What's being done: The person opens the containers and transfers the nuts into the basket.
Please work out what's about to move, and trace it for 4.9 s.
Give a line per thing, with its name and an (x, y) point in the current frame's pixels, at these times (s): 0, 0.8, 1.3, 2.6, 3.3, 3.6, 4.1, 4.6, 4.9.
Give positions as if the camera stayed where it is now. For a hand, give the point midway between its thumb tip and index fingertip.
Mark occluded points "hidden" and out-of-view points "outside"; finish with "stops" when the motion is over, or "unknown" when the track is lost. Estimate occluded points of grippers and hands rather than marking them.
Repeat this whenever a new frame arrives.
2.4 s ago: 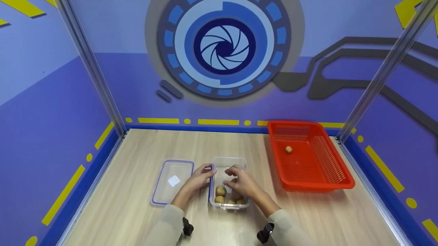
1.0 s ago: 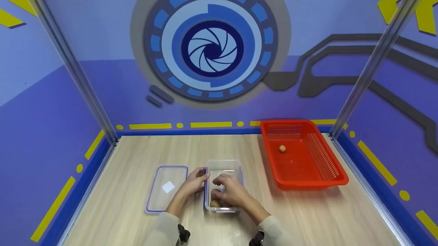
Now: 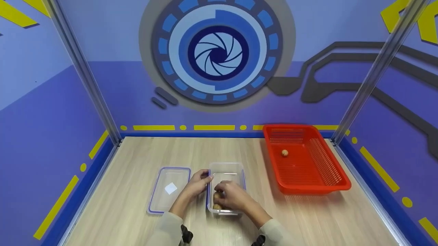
walnut: (218, 196) (218, 191) (218, 190) (222, 176) (262, 153) (275, 149) (286, 153) (287, 156) (286, 157)
right hand: (218, 197) (218, 193) (219, 192) (223, 177) (264, 155) (277, 151) (288, 153) (288, 156) (289, 157)

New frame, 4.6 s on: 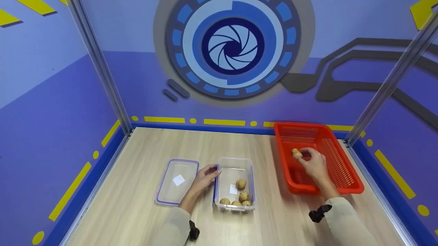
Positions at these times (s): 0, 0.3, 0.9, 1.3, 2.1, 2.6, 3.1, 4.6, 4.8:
walnut: (298, 155) (297, 156) (290, 168) stops
right hand: (299, 155) (299, 156) (298, 155) (284, 151) (248, 171) (240, 181) (240, 183) stops

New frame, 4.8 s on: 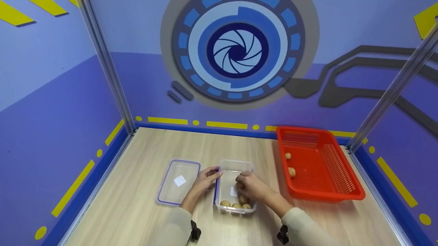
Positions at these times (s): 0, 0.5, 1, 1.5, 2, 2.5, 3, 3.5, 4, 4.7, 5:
walnut: (240, 185) (239, 183) (240, 183) (240, 181) (248, 169) (272, 153) (292, 150) (297, 155) (294, 156) (290, 161) (290, 161)
right hand: (240, 188) (240, 187) (239, 187) (240, 184) (250, 172) (273, 156) (294, 152) (299, 156) (295, 157) stops

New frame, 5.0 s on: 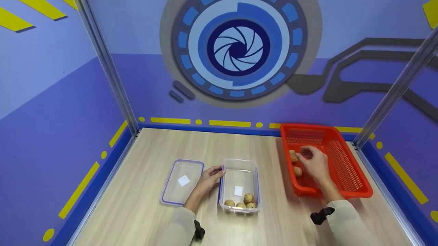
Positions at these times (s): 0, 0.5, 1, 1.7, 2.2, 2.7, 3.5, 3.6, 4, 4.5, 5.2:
walnut: (229, 204) (229, 204) (229, 204) (229, 204) (229, 204) hidden hidden hidden (232, 197) (231, 197) (229, 195)
right hand: (299, 153) (274, 158) (250, 173) (232, 190) (228, 197) (228, 200) (228, 201) (228, 202) (229, 203) (229, 201) (230, 195)

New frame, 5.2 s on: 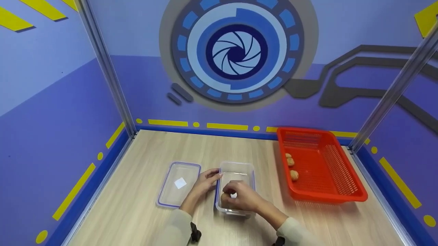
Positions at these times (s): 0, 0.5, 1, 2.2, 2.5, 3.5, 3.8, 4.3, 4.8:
walnut: (225, 197) (235, 185) (254, 167) (290, 154) (293, 158) (299, 171) stops
right hand: (226, 198) (235, 186) (255, 168) (293, 154) (296, 157) (297, 160) (297, 158) (272, 162) (253, 176)

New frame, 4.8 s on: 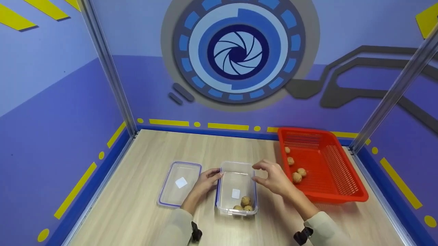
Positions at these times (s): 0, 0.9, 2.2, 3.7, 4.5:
walnut: (246, 201) (246, 201) (245, 200) (244, 198) (249, 183)
right hand: (254, 175) (246, 192) (247, 200) (245, 199) (251, 186)

